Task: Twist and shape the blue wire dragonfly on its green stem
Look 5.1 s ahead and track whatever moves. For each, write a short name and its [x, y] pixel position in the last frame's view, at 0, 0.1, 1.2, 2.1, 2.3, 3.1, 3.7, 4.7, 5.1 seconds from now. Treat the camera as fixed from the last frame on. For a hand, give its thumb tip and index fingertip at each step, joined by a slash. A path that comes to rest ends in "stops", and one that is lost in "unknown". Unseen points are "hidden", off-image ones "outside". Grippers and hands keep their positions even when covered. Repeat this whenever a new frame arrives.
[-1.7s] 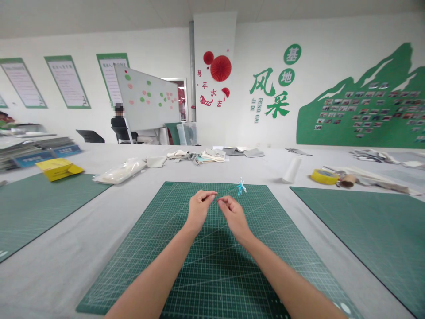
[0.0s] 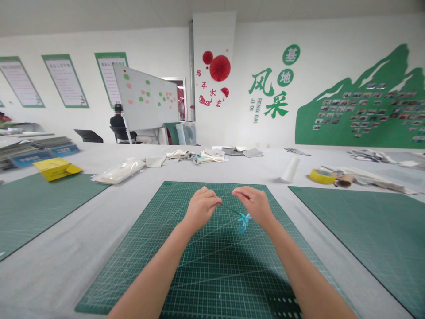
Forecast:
blue wire dragonfly on green stem: [243, 221] [246, 225] [239, 192] [238, 217] [243, 224] [245, 195] [235, 197] [255, 228] [242, 192]
left hand: [221, 202]/[222, 205] [222, 204]/[225, 206] [209, 192]/[212, 193] [218, 201]/[220, 204] [222, 205]/[224, 208] [213, 195]/[215, 196] [209, 194]/[212, 195] [224, 206]/[226, 209] [212, 195]/[214, 195]
right hand: [235, 193]/[231, 194] [236, 193]/[233, 195] [217, 209]/[216, 214] [231, 196]/[226, 197] [234, 195]/[231, 198] [220, 207]/[220, 211] [218, 208]/[213, 212] [231, 198]/[230, 201] [220, 206]/[220, 211]

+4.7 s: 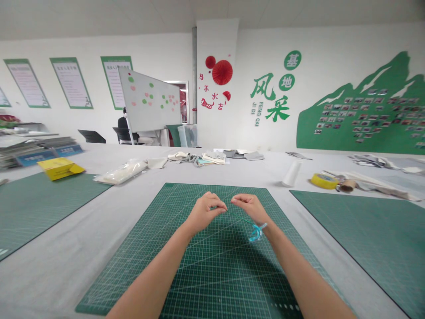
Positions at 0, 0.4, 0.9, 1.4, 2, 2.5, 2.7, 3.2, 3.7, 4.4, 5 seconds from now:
blue wire dragonfly on green stem: [256, 231] [244, 195] [237, 197] [245, 212] [256, 235] [242, 192] [233, 185] [238, 200] [246, 229] [242, 192] [235, 188]
left hand: [226, 209]/[228, 212] [214, 197]/[216, 197] [210, 197]/[213, 198] [218, 202]/[221, 205] [227, 210]/[229, 213] [213, 195]/[214, 196] [207, 193]/[209, 193] [213, 198]/[216, 199] [223, 209]/[227, 213] [213, 195]/[215, 195] [208, 194]/[210, 194]
right hand: [233, 201]/[231, 204] [221, 209]/[221, 214] [218, 212]/[217, 221] [229, 202]/[223, 203] [234, 200]/[232, 205] [222, 208]/[221, 213] [219, 211]/[217, 218] [226, 208]/[222, 208] [237, 196]/[232, 197] [222, 209]/[221, 214] [217, 216]/[214, 223]

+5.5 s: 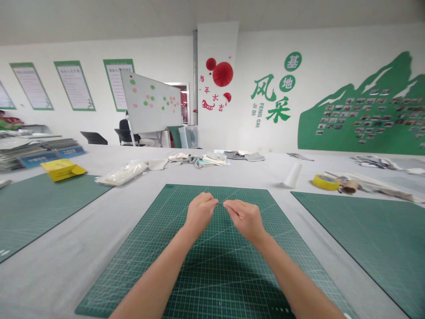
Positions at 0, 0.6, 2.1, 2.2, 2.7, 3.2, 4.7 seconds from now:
blue wire dragonfly on green stem: [244, 209] [256, 239] [239, 192] [239, 192] [240, 199] [244, 228] [240, 193]
left hand: [216, 203]/[220, 206] [227, 213]/[230, 216] [214, 200]/[217, 199] [213, 200]/[216, 199] [213, 202]/[217, 202] [222, 206]/[227, 208] [210, 198]/[215, 197]
right hand: [228, 207]/[222, 207] [238, 198]/[236, 200] [220, 206]/[215, 208] [222, 206]/[216, 209] [223, 214]/[221, 219] [233, 201]/[227, 202] [218, 217]/[218, 222]

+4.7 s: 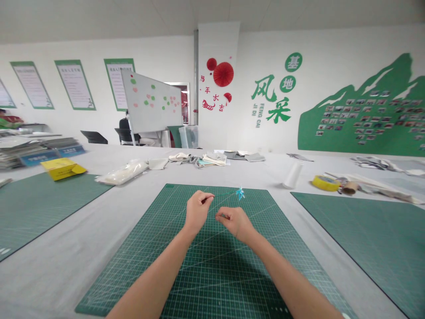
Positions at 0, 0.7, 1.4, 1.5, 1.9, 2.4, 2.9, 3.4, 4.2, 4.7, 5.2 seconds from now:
blue wire dragonfly on green stem: [240, 193] [244, 224] [257, 211] [251, 202] [240, 195] [246, 214] [254, 238] [257, 213] [247, 197] [248, 198] [245, 195]
left hand: [211, 198]/[215, 197] [221, 207]/[225, 209] [222, 204]/[225, 205] [218, 200]/[222, 201] [211, 198]/[215, 198] [218, 204]/[221, 207] [227, 214]/[232, 218] [222, 205]/[227, 204] [215, 198]/[220, 197] [217, 203]/[222, 201] [216, 202]/[220, 201]
right hand: [218, 217]/[218, 222] [235, 199]/[231, 201] [229, 207]/[230, 209] [226, 210]/[227, 213] [218, 217]/[217, 223] [227, 205]/[222, 209] [235, 201]/[234, 205] [226, 210]/[227, 214] [250, 197]/[251, 189] [220, 207]/[218, 205] [222, 209]/[220, 216]

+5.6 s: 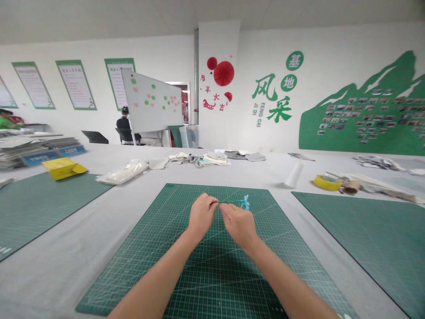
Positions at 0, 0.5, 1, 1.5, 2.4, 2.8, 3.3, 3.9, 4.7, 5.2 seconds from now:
blue wire dragonfly on green stem: [244, 204] [246, 232] [244, 233] [257, 215] [241, 202] [247, 233] [261, 237] [239, 186] [249, 217] [258, 243]
left hand: [216, 203]/[220, 204] [222, 208]/[226, 211] [221, 210]/[226, 214] [222, 205]/[224, 206] [214, 202]/[218, 204] [222, 212]/[226, 215] [227, 214]/[229, 216] [210, 196]/[213, 196] [221, 209]/[225, 212] [227, 216]/[231, 220]
right hand: [224, 209]/[221, 213] [231, 202]/[229, 205] [239, 198]/[238, 200] [231, 204]/[232, 207] [221, 213]/[218, 219] [234, 200]/[232, 203] [237, 198]/[236, 200] [220, 215]/[219, 220] [230, 204]/[226, 208] [238, 198]/[237, 201]

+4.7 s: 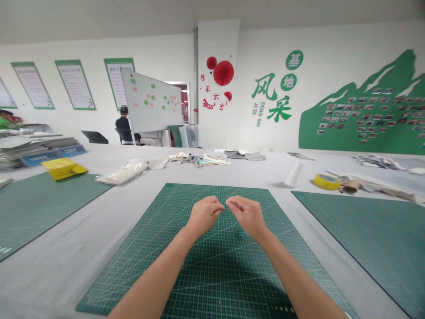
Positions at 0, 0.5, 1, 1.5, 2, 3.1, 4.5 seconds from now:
blue wire dragonfly on green stem: [249, 216] [258, 242] [252, 203] [240, 200] [251, 236] [241, 190] [260, 235]
left hand: [221, 209]/[225, 212] [227, 215]/[231, 219] [219, 201]/[221, 202] [213, 200]/[216, 202] [224, 213]/[226, 216] [213, 198]/[216, 198] [227, 215]/[231, 218]
right hand: [230, 203]/[226, 207] [237, 198]/[237, 200] [226, 208]/[227, 212] [217, 217]/[217, 224] [232, 201]/[228, 206] [221, 215]/[221, 220] [237, 201]/[237, 204]

